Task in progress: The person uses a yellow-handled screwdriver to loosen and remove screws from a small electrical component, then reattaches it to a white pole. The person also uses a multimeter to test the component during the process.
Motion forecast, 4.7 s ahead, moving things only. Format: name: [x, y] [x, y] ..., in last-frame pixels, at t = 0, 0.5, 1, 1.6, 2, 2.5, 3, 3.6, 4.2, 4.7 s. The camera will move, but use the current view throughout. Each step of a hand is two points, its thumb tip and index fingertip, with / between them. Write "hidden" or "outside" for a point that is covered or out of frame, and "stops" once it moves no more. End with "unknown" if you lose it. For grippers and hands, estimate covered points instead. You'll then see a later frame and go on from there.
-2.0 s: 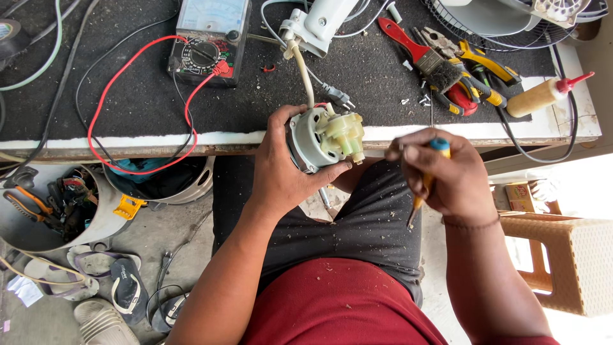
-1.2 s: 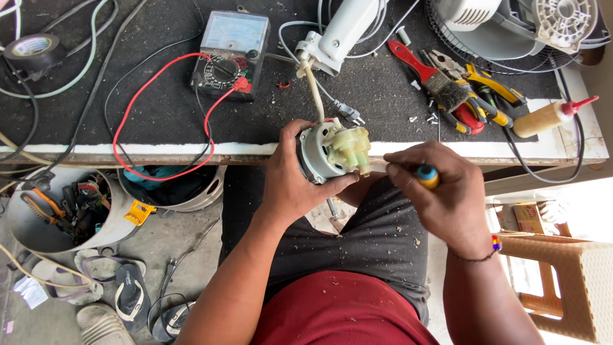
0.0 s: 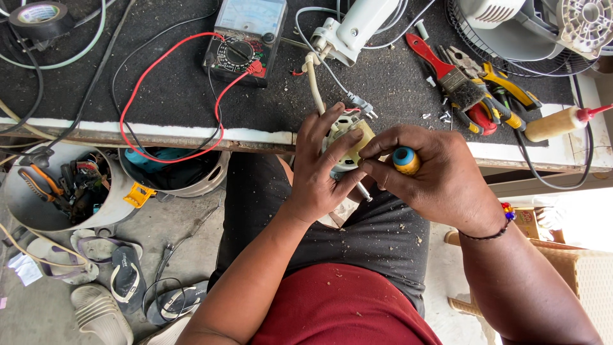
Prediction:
small fan motor with plastic gearbox: [347, 142] [350, 141] [353, 138] [357, 136] [356, 134] [357, 134] [356, 134] [357, 134] [356, 134] [352, 139]
yellow screwdriver with blue cap: [406, 161] [419, 157] [414, 140] [496, 140] [500, 144] [501, 140] [501, 131] [499, 137] [497, 141] [492, 135]
left hand: [369, 164]/[359, 133] [355, 154]/[372, 140] [360, 154]/[371, 145] [364, 153]/[370, 150] [364, 152]/[369, 151] [363, 152]/[370, 150] [363, 151]/[369, 151] [363, 153]/[371, 149] [362, 156]/[372, 149] [357, 162]/[373, 148]
right hand: [362, 168]/[369, 159] [378, 154]/[383, 144] [373, 156]/[385, 128] outside/[517, 131] [611, 119]/[535, 132] outside/[517, 133] [479, 132]/[575, 69] [470, 140]/[465, 110] [457, 144]/[456, 117] [466, 137]/[455, 115]

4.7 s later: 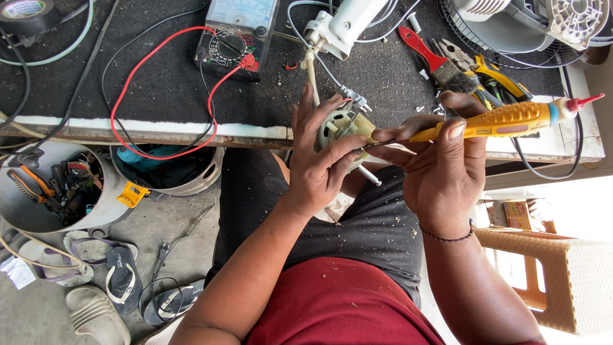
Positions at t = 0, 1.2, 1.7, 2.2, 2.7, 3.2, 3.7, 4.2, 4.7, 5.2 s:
small fan motor with plastic gearbox: [346, 131] [350, 135] [347, 133] [349, 134] [348, 132] [348, 132] [348, 131] [353, 134] [354, 135] [357, 137]
yellow screwdriver with blue cap: [484, 124] [395, 140] [395, 141] [395, 141] [395, 140] [394, 141] [393, 142] [395, 141] [404, 138] [506, 130]
left hand: [351, 154]/[367, 140] [327, 165]/[331, 142] [343, 164]/[340, 153] [334, 161]/[347, 152] [351, 162]/[354, 163] [349, 167]/[359, 167] [351, 159]/[348, 160] [357, 163]/[369, 130] [355, 163]/[367, 131] [354, 157]/[366, 132]
right hand: [458, 126]/[446, 105] [362, 154]/[379, 121] [364, 153]/[380, 121] [363, 152]/[380, 124] [364, 151]/[379, 123] [365, 152]/[379, 121] [362, 154]/[378, 122] [365, 152]/[381, 121] [369, 157]/[384, 119] [482, 136]/[570, 77]

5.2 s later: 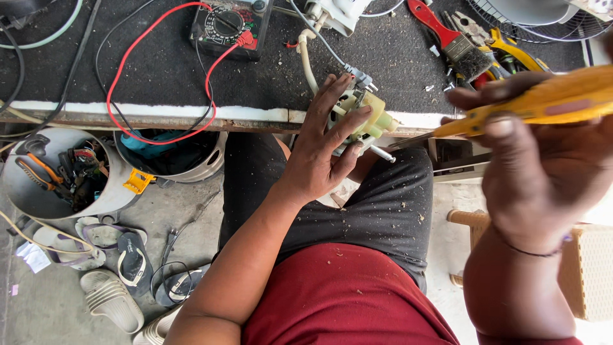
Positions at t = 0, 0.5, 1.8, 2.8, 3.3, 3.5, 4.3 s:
yellow screwdriver with blue cap: [522, 107] [461, 117] [425, 95] [419, 85] [415, 83] [418, 82] [423, 93]
right hand: [496, 114]/[600, 46] [429, 123]/[524, 82] [445, 105]/[467, 22] [413, 102]/outside [410, 88]/outside [424, 84]/outside [412, 104]/[433, 13]

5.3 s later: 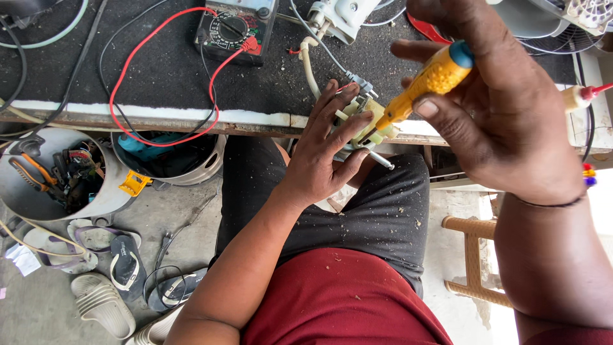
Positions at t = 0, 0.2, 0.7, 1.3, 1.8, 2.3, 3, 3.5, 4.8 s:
yellow screwdriver with blue cap: [423, 88] [426, 99] [425, 96] [430, 98] [428, 100] [428, 103] [427, 115] [432, 102] [408, 133]
left hand: [364, 146]/[371, 117] [366, 145]/[371, 116] [365, 147]/[371, 118] [365, 147]/[371, 118] [364, 147]/[371, 117] [366, 147]/[372, 117] [365, 147]/[370, 117] [367, 148]/[373, 120] [378, 169]/[320, 106]
right hand: [417, 107]/[431, 10] [421, 113]/[432, 29] [429, 111]/[435, 20] [401, 113]/[443, 29] [413, 113]/[443, 19] [430, 118]/[453, 18] [413, 134]/[436, 68] [401, 114]/[438, 43] [355, 149]/[376, 108]

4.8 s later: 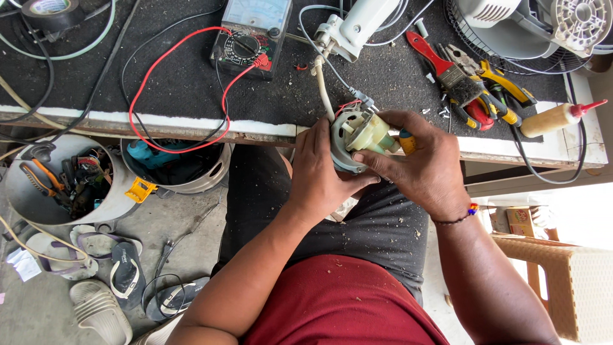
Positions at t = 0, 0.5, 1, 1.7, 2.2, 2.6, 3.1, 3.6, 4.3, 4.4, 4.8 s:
small fan motor with plastic gearbox: [360, 139] [342, 131] [363, 90] [344, 88] [338, 93] [334, 106] [333, 109] [336, 109] [333, 111] [333, 111] [340, 104]
yellow screwdriver with blue cap: [408, 144] [421, 165] [423, 159] [409, 113] [404, 128] [394, 145] [398, 133] [403, 130] [376, 91] [375, 85] [419, 99]
left hand: [379, 178]/[326, 118] [355, 167]/[326, 100] [330, 120]/[382, 36] [331, 75]/[364, 66] [339, 90]/[355, 81] [337, 121]/[355, 114] [327, 132]/[327, 105] [333, 137]/[337, 88] [324, 155]/[338, 86] [317, 153]/[337, 85] [319, 139]/[342, 71]
right hand: [358, 158]/[378, 121] [414, 121]/[393, 112] [401, 132]/[396, 116] [377, 113]/[377, 67] [375, 108]/[376, 77] [364, 137]/[371, 115] [366, 126]/[373, 104] [376, 126]/[379, 98] [359, 92]/[337, 66] [362, 85]/[335, 60] [384, 95]/[381, 68]

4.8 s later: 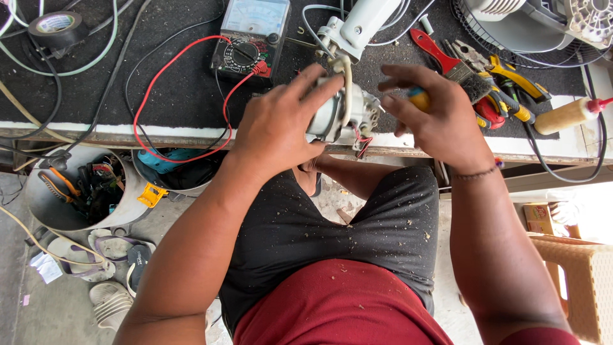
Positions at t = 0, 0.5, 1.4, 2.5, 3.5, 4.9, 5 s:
small fan motor with plastic gearbox: [340, 110] [351, 124] [312, 110] [334, 57] [348, 78] [341, 125] [342, 122]
yellow screwdriver with blue cap: [421, 103] [445, 115] [378, 30] [404, 82] [398, 116] [441, 136] [459, 151]
left hand: [320, 146]/[340, 77] [342, 150]/[330, 79] [296, 115]/[293, 76] [336, 108]/[285, 22] [365, 91]/[311, 18] [354, 171]/[334, 96] [356, 170]/[332, 97]
right hand: [384, 100]/[381, 72] [411, 84]/[404, 71] [335, 45]/[335, 34] [372, 85]/[368, 53] [358, 124]/[377, 90] [414, 124]/[430, 91] [461, 121]/[460, 91]

